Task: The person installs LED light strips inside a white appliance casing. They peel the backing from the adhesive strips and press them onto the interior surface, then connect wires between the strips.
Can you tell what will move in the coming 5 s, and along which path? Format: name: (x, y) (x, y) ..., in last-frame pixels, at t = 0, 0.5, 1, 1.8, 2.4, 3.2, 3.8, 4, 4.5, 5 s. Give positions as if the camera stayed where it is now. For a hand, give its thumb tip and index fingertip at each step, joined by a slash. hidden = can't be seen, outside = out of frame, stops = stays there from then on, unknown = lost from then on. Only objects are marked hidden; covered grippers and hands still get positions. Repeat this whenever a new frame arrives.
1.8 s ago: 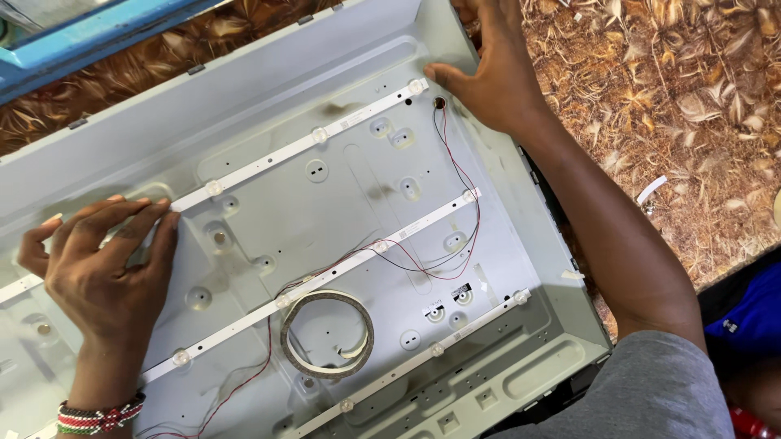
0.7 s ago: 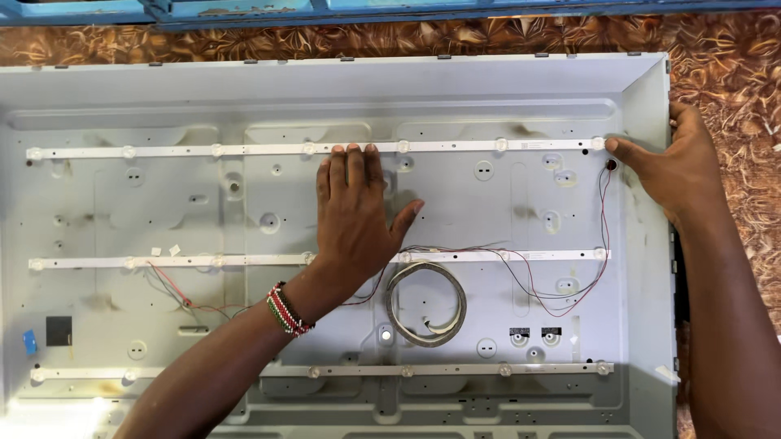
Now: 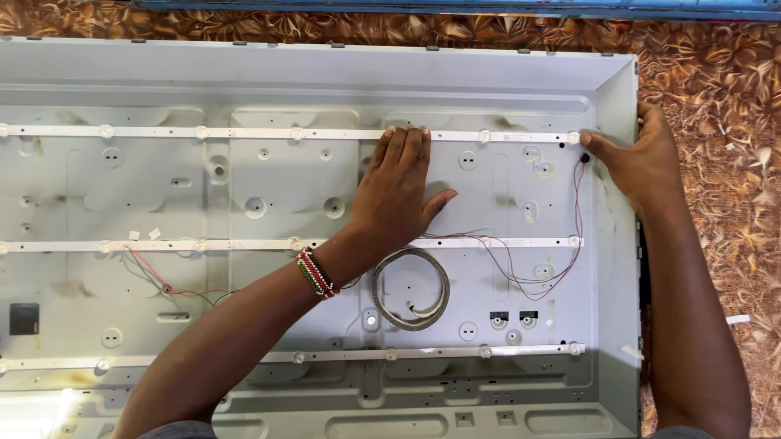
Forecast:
left hand: (455, 192)/(427, 130) (496, 197)/(456, 133) (546, 211)/(525, 142) (584, 217)/(572, 136) (580, 218)/(549, 143) (535, 217)/(499, 139) (493, 195)/(441, 134) (472, 191)/(435, 131) (425, 185)/(381, 129) (404, 186)/(352, 131)
right hand: (580, 135)/(627, 106) (584, 136)/(630, 102) (589, 133)/(638, 100) (590, 134)/(626, 113) (583, 135)/(615, 112) (580, 137)/(624, 114) (580, 134)/(618, 112) (582, 133)/(618, 110) (583, 135)/(627, 109) (537, 149)/(531, 137)

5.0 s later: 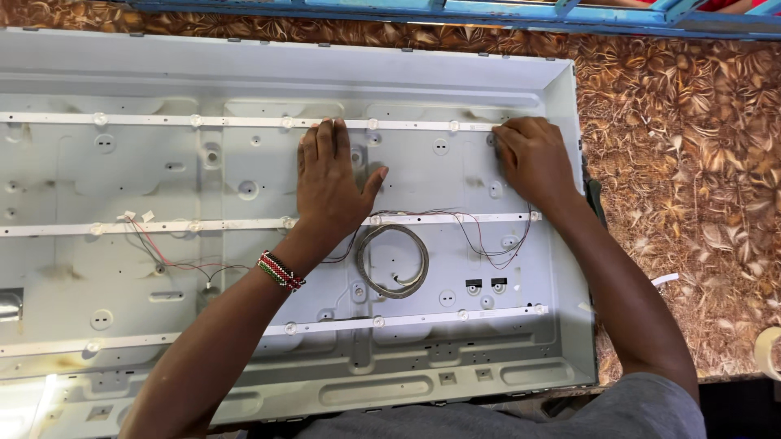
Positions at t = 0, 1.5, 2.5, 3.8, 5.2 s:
left hand: (388, 172)/(340, 124) outside outside outside outside
right hand: (500, 142)/(494, 132) (175, 172)/(228, 131) (217, 121)/(211, 110) (73, 148)/(45, 108) (14, 148)/(8, 118)

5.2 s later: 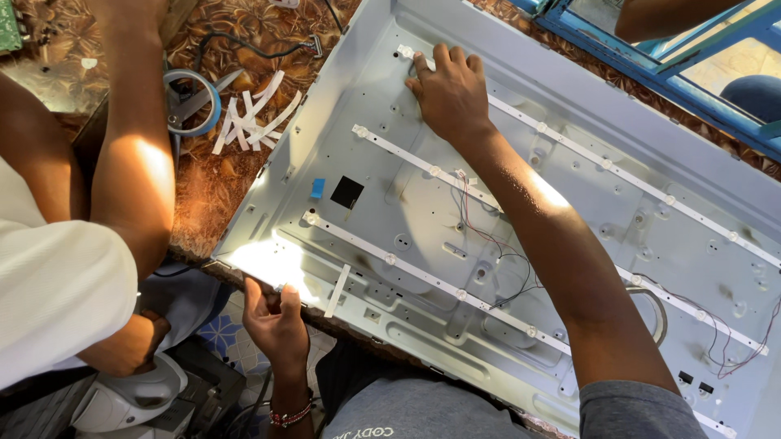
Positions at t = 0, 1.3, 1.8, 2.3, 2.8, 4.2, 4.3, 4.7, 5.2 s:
small white paper scraps: (466, 178) (466, 178) (465, 170) (465, 173) hidden hidden hidden (333, 140) hidden
left hand: (290, 286)/(240, 279) (286, 284)/(240, 272) (285, 288)/(236, 268) (294, 287)/(249, 268) (290, 289)/(246, 268) (293, 286)/(251, 271) stops
right hand: (410, 79)/(421, 56) (517, 174)/(539, 140) (469, 177)/(475, 170) (466, 175)/(463, 167) (457, 172)/(464, 169) (457, 174)/(469, 174) (456, 179)/(469, 177) (332, 157)/(327, 147) (267, 104)/(267, 91)

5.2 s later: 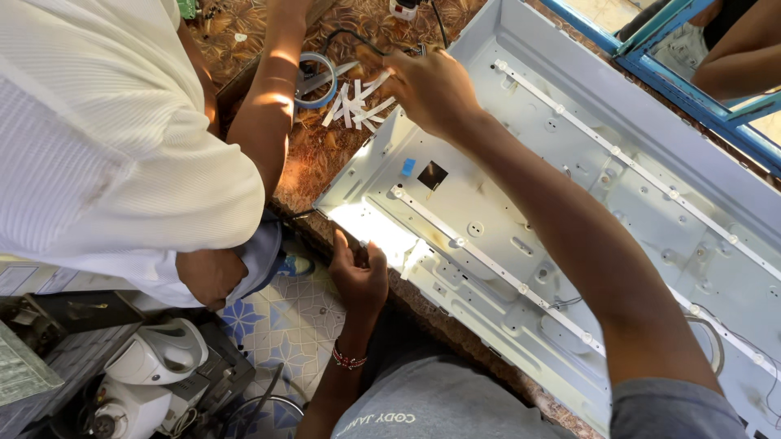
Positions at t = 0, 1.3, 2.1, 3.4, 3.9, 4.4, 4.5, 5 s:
left hand: (373, 246)/(334, 228) (382, 249)/(354, 228) (365, 237)/(332, 218) stops
right hand: (391, 81)/(391, 71) (448, 197)/(441, 189) (483, 179)/(479, 153) (530, 93)/(526, 89) (527, 91)/(529, 87) (529, 94)/(526, 85) (529, 95)/(526, 86) (527, 92)/(521, 81)

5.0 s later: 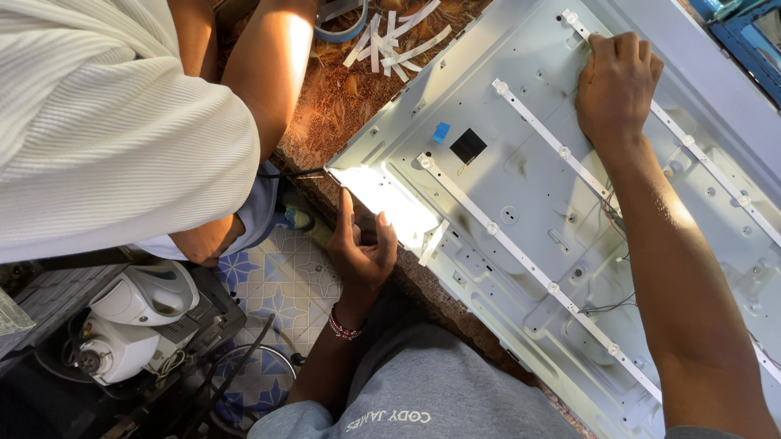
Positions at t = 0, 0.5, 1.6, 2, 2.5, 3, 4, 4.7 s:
thin red and black wire harness: (627, 300) (627, 300) (627, 300) (627, 300) (627, 300) (627, 300) (627, 300) (633, 322)
left hand: (384, 218)/(346, 189) (380, 219)/(346, 191) (375, 217)/(339, 190) (379, 216)/(341, 189) (384, 215)/(343, 182) (382, 210)/(341, 179) (393, 223)/(324, 188) (580, 358)/(593, 324)
right hand: (596, 55)/(592, 40) (501, 131)/(513, 103) (678, 138)/(683, 125) (654, 175)/(683, 139) (573, 299)/(599, 256) (586, 340)/(632, 304) (651, 402)/(647, 365) (704, 343)/(705, 333)

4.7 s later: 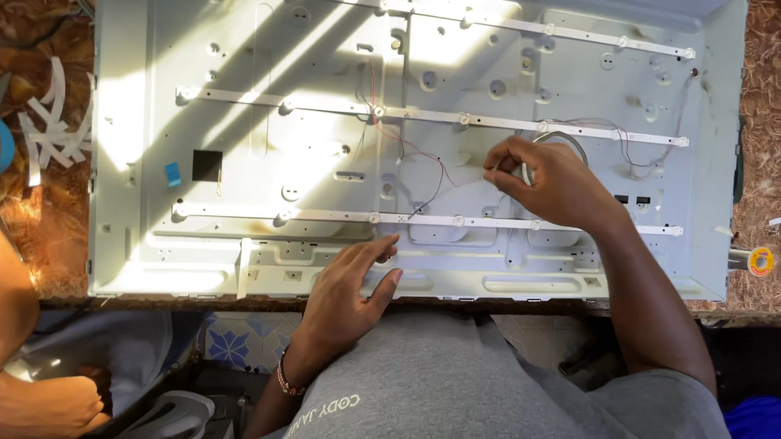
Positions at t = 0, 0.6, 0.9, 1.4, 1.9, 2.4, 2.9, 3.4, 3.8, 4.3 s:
thin red and black wire harness: (488, 174) (526, 154) (537, 125) (534, 100) (576, 80) (535, 113) (519, 137) (519, 125) (517, 130) (517, 133)
right hand: (493, 179)/(491, 170) (589, 152)/(598, 121) (578, 122)/(593, 94) (548, 99)/(546, 96) (585, 78)/(588, 77) (575, 99)/(569, 84) (415, 160)/(402, 151) (422, 117)/(429, 114) (412, 117)/(416, 100) (417, 117)/(417, 112)

